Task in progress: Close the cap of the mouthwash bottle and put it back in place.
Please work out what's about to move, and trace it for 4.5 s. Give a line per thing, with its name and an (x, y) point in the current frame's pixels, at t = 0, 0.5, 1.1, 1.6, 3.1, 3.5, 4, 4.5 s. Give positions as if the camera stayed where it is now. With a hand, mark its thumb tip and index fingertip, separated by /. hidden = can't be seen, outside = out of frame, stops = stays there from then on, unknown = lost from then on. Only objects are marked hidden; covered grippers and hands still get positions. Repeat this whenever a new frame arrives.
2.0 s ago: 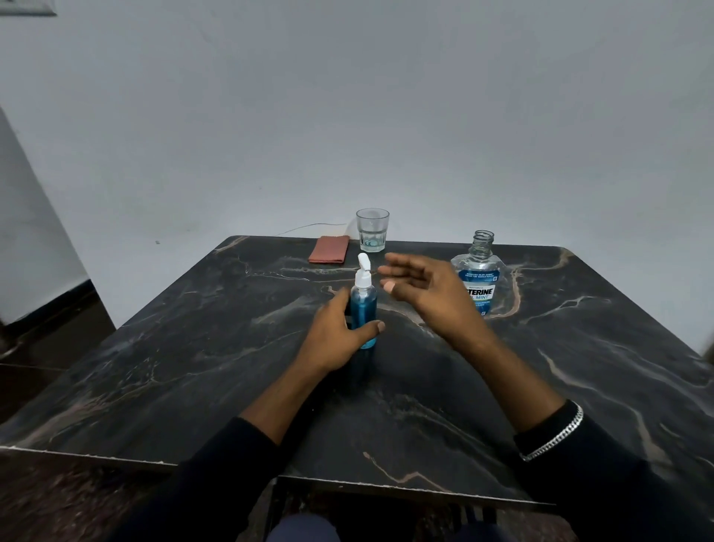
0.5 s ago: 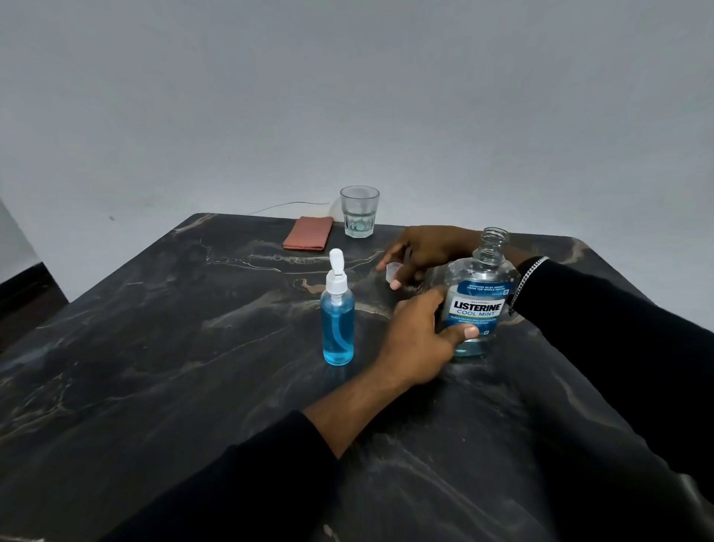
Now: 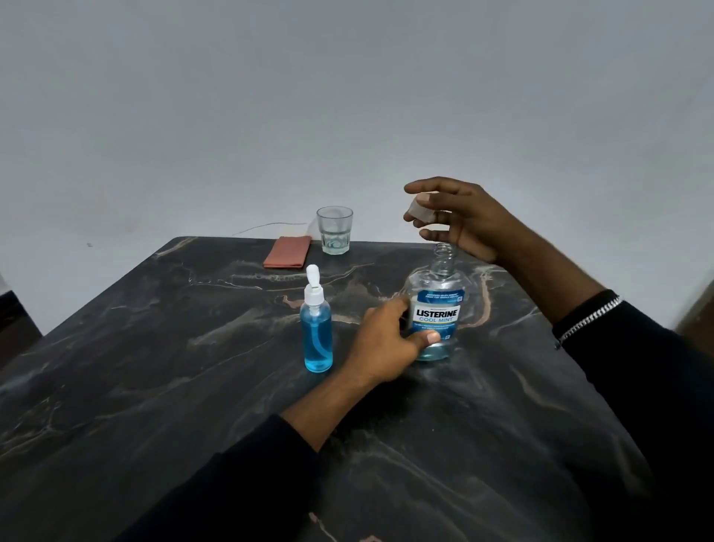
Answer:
translucent mouthwash cap: (422, 210) (457, 224) (456, 238) (450, 253) (453, 256) (448, 251) (450, 254) (452, 257)
right hand: (422, 199)/(408, 196) (460, 222)/(456, 213) (455, 239)/(447, 220) (442, 261)/(432, 236) (427, 264)/(429, 254) (412, 252)/(455, 254) (425, 232)/(461, 256) (444, 309)/(452, 280)

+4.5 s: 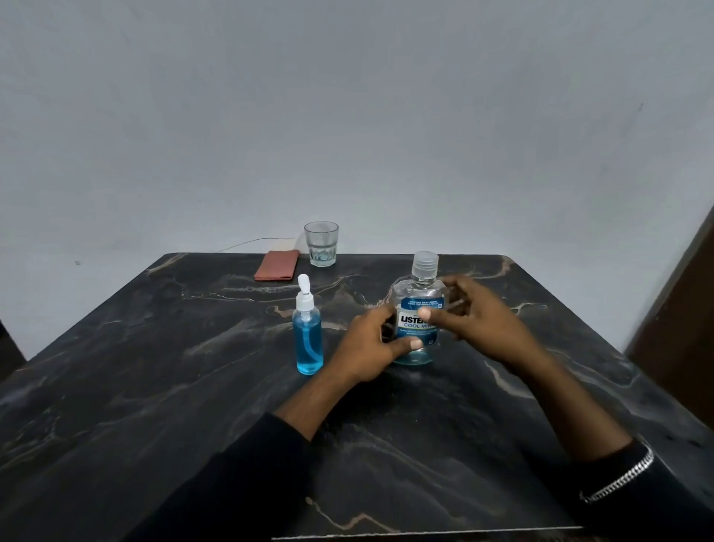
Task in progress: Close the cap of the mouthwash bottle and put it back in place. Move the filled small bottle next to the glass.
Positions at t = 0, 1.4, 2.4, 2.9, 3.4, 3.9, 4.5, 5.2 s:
small blue pump bottle: (307, 335) (307, 335) (307, 335) (307, 335) (307, 335) (307, 335) (307, 335) (271, 331)
Listerine mouthwash bottle: (419, 317) (430, 279) (428, 234) stops
translucent mouthwash cap: (425, 264) (436, 234) (432, 200) stops
left hand: (420, 341)/(409, 310) (414, 302)/(408, 297) (413, 254)/(410, 248) (416, 253)/(406, 247) (424, 265)/(404, 254) (426, 317)/(413, 305) (320, 377)/(302, 394) (268, 359)/(262, 350)
right hand: (421, 311)/(429, 285) (426, 306)/(424, 293) (428, 255)/(434, 249) (426, 250)/(434, 246) (425, 255)/(447, 239) (415, 297)/(419, 282) (345, 364)/(348, 333) (274, 366)/(288, 351)

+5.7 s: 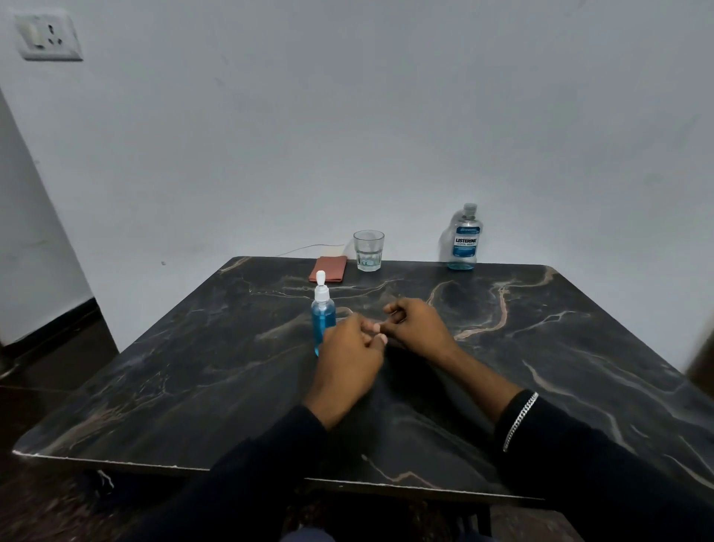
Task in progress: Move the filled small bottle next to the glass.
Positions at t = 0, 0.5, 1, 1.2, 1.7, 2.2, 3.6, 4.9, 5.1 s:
small blue pump bottle: (324, 320) (324, 320) (324, 320) (324, 320) (324, 320) (324, 320) (322, 322) (448, 308) (442, 307)
clear drinking glass: (369, 250) (369, 250) (372, 244) (369, 246) (382, 263) (397, 299) (398, 316) (394, 324) (395, 324)
left hand: (379, 336)/(375, 337) (373, 277)/(351, 269) (378, 260)/(364, 251) (375, 262)/(361, 254) (385, 275)/(377, 273) (398, 326)/(389, 315) (370, 356)/(367, 342) (410, 351)/(380, 322) (418, 349)/(385, 308)
right hand: (376, 327)/(387, 314) (375, 276)/(392, 266) (366, 253)/(384, 240) (364, 256)/(378, 247) (380, 273)/(391, 262) (390, 319)/(406, 289) (308, 321)/(317, 311) (434, 309)/(430, 264) (428, 307)/(425, 265)

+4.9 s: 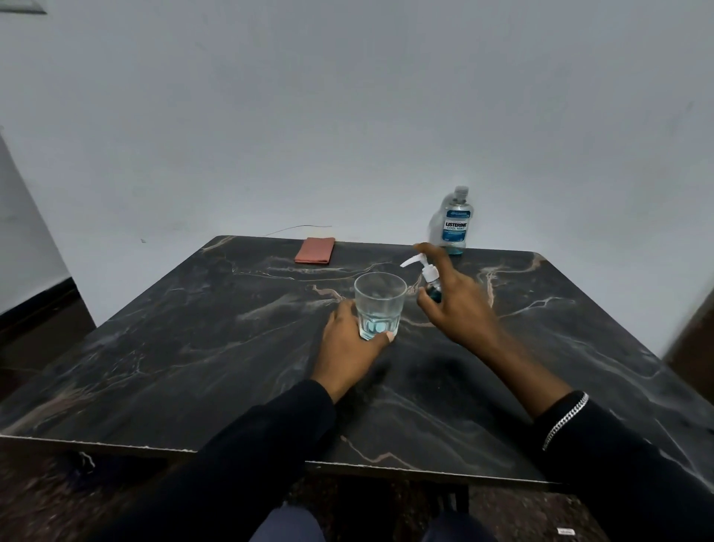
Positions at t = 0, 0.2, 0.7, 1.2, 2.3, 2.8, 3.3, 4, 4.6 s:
small blue pump bottle: (434, 291) (428, 290) (426, 299) (426, 301) (424, 303) (425, 304) (435, 303) (435, 305) (415, 275)
clear drinking glass: (379, 306) (379, 306) (382, 308) (380, 307) (379, 308) (379, 308) (376, 307) (369, 304) (367, 274)
left hand: (394, 333)/(364, 304) (402, 331)/(370, 290) (400, 333)/(374, 296) (395, 333)/(371, 296) (396, 332)/(372, 295) (397, 332)/(372, 295) (395, 331)/(369, 294) (387, 330)/(360, 297) (383, 297)/(359, 271)
right hand: (420, 291)/(417, 245) (413, 289)/(412, 246) (412, 297)/(406, 256) (412, 299)/(406, 262) (413, 301)/(401, 267) (411, 302)/(404, 261) (414, 283)/(450, 237) (416, 316)/(432, 291) (400, 292)/(418, 280)

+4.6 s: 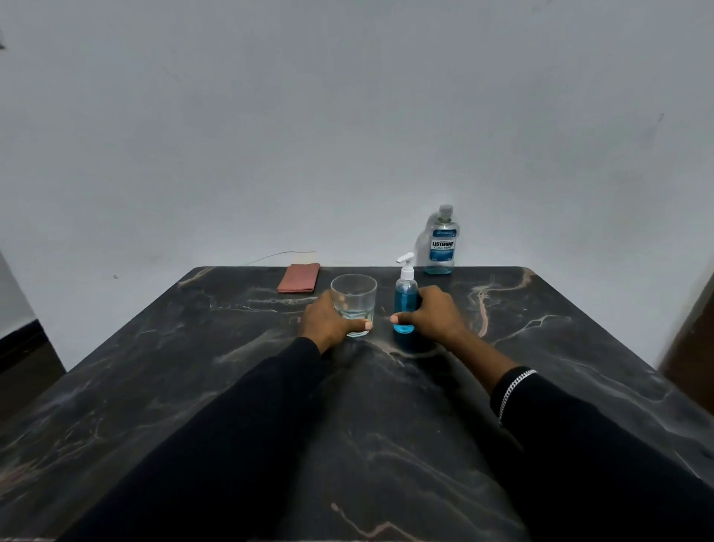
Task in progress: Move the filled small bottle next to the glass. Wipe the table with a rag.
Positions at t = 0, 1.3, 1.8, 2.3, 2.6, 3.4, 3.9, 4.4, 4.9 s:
small blue pump bottle: (405, 302) (389, 253) stops
clear drinking glass: (354, 303) (357, 256) stops
folded pink rag: (299, 278) (299, 278) (299, 278) (302, 276) (300, 277) (387, 349) (388, 340) (318, 329) (395, 309)
left hand: (373, 327)/(346, 300) (372, 271)/(350, 257) (357, 270)/(336, 251) (295, 286)/(294, 283) (278, 289)/(288, 289) (266, 336)/(264, 335) (277, 351)/(270, 343) (265, 331)/(266, 336) (264, 326)/(262, 345)
right hand: (390, 320)/(408, 306) (377, 268)/(395, 260) (379, 265)/(398, 265) (303, 285)/(307, 274) (313, 282)/(314, 281) (417, 354)/(415, 359) (365, 345)/(375, 325) (293, 340)/(309, 319) (368, 299)/(406, 295)

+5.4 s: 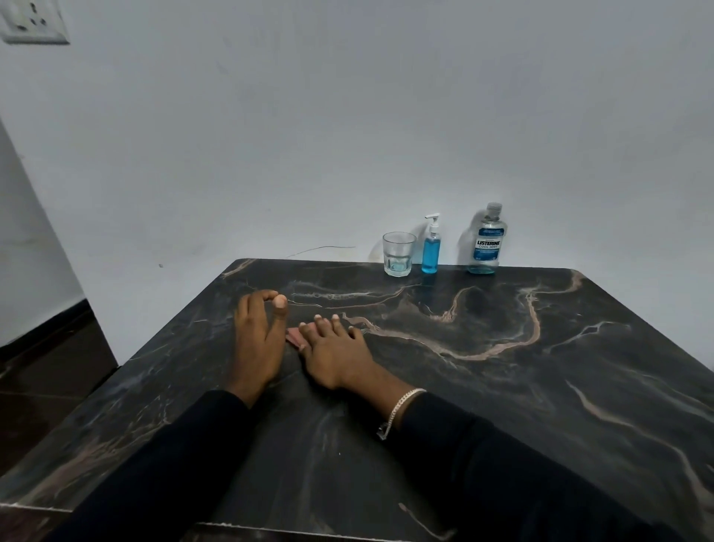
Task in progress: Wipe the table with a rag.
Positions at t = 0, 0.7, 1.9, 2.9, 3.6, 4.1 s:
folded pink rag: (306, 340) (361, 341) (422, 335) (313, 407) (326, 311) (319, 397)
left hand: (276, 297)/(281, 298) (300, 308)/(302, 324) (301, 309)/(303, 327) (275, 296)/(286, 315) (296, 313)/(288, 297) (311, 327)/(307, 322)
right hand: (303, 340)/(307, 321) (354, 346)/(367, 326) (415, 338)/(417, 320) (310, 420)/(294, 387) (318, 316)/(323, 302) (297, 404)/(290, 367)

